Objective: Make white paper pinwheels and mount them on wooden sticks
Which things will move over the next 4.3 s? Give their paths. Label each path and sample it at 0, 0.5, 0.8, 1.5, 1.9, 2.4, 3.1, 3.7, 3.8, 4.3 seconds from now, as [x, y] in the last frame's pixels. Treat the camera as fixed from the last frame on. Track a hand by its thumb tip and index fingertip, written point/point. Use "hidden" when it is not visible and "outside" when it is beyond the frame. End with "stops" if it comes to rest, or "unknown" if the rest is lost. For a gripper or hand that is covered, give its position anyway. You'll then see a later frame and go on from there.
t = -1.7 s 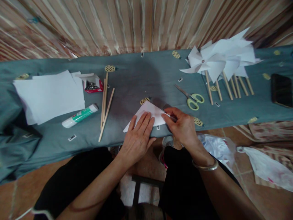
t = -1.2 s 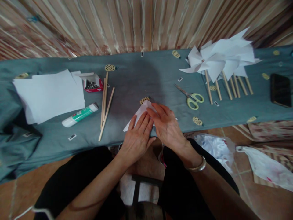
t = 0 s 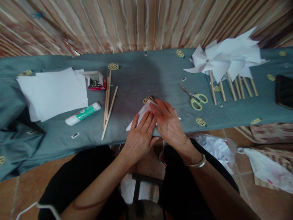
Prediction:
white creased paper square: [149, 112] [149, 113] [150, 113] [151, 114] [152, 115] [151, 117] [149, 119] stops
left hand: [159, 136]/[156, 118] [159, 136]/[157, 117] [158, 137]/[155, 118] [151, 140]/[152, 122] [142, 142]/[146, 125] [127, 142]/[127, 126] [132, 128]/[131, 126] [131, 127]/[131, 129] [130, 127]/[130, 129] [126, 127]/[127, 131]
right hand: [157, 116]/[150, 105] [156, 115]/[149, 104] [156, 113]/[149, 103] [160, 119]/[162, 104] [171, 117]/[171, 106] [173, 117]/[171, 106] [162, 116]/[161, 118] [161, 114]/[161, 117] stops

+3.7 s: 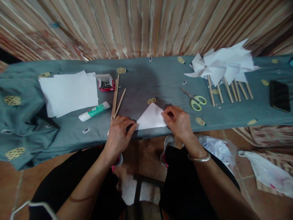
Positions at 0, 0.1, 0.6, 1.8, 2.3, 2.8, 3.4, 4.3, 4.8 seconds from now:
left hand: [136, 124]/[136, 126] [136, 124]/[135, 126] [132, 124]/[133, 129] [153, 145]/[155, 127] [153, 143]/[154, 126] [135, 144]/[136, 128] [150, 138]/[152, 122] stops
right hand: [164, 113]/[164, 116] [164, 113]/[164, 116] [164, 113]/[163, 116] [163, 113]/[163, 115] [163, 113]/[163, 115] [164, 113]/[163, 115] [163, 111]/[163, 113] [156, 122]/[170, 103] [166, 120]/[177, 105]

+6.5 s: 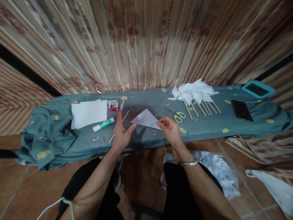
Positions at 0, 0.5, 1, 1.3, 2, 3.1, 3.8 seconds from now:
white creased paper square: [146, 119] [143, 119] [142, 122] [147, 123] [141, 121] [125, 107] [127, 107]
green-handled scissors: [176, 115] [176, 115] [176, 115] [176, 115] [177, 113] [158, 122] [147, 140]
left hand: [136, 123]/[123, 110] [129, 117]/[127, 117] [128, 119]/[130, 119] [133, 122]/[133, 118] [133, 115]/[131, 116] [119, 108]/[116, 105] [121, 108]/[118, 106]
right hand: [157, 122]/[157, 123] [156, 123]/[157, 124] [154, 127]/[154, 126] [153, 123]/[154, 123] [173, 111]/[173, 111] [157, 124]/[156, 126] [148, 144]/[140, 138]

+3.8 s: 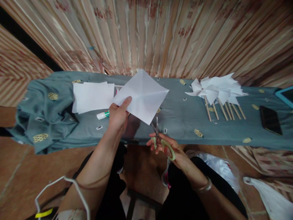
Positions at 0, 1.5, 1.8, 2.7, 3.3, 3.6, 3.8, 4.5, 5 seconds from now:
white creased paper square: [141, 96] [148, 97] [148, 97] [148, 97] [147, 97] [147, 97] [148, 98] [152, 101] [153, 101]
green-handled scissors: [159, 139] [156, 136] [156, 136] [156, 136] [155, 136] [155, 135] [155, 136] [158, 134] [158, 133]
left hand: [134, 96]/[129, 93] [140, 98]/[135, 96] [140, 97]/[135, 96] [139, 98]/[135, 96] [138, 98]/[134, 96] [138, 98]/[134, 97] [138, 98]/[134, 97] [143, 102]/[139, 97] [144, 102]/[140, 99]
right hand: [165, 148]/[151, 136] [159, 146]/[148, 135] [159, 146]/[148, 135] [154, 147]/[149, 134] [152, 144]/[148, 135] [152, 143]/[149, 135] [152, 143]/[149, 136] [153, 141]/[151, 134] [156, 139]/[151, 134]

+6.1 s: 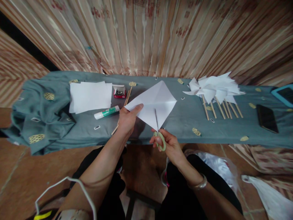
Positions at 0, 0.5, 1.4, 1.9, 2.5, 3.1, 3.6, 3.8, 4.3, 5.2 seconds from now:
white creased paper square: [154, 104] [155, 105] [137, 95] [159, 123] [173, 104] [164, 110] [147, 97] [144, 95] [146, 96] [151, 96]
green-handled scissors: [158, 131] [158, 131] [168, 133] [183, 120] [191, 109] [186, 113] [166, 131] [161, 138] [163, 135] [163, 135]
left hand: [145, 105]/[141, 103] [145, 106]/[142, 103] [130, 97]/[125, 94] [154, 117]/[151, 115] [176, 129]/[170, 116] [162, 113]/[157, 109] [142, 98]/[138, 100] [140, 97]/[136, 97] unknown
right hand: [154, 136]/[152, 135] [155, 136]/[155, 139] [165, 138]/[163, 131] [174, 125]/[180, 115] [179, 113]/[185, 108] [173, 116]/[176, 112] [157, 135]/[158, 129] [153, 143]/[154, 137] [156, 139]/[155, 138] [156, 140]/[155, 138]

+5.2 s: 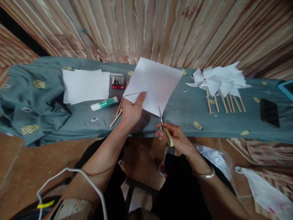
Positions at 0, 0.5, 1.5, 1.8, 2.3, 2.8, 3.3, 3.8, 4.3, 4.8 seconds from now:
white creased paper square: [152, 86] [154, 86] [152, 88] [153, 88] [154, 91] [154, 91] [157, 93] [159, 96] stops
left hand: [148, 92]/[143, 86] [150, 93]/[148, 89] [149, 95]/[145, 92] [149, 97]/[143, 88] [150, 99]/[142, 90] [152, 100]/[144, 89] [154, 102]/[147, 90] [155, 105]/[148, 94] [155, 105]/[150, 96] [155, 106]/[152, 100]

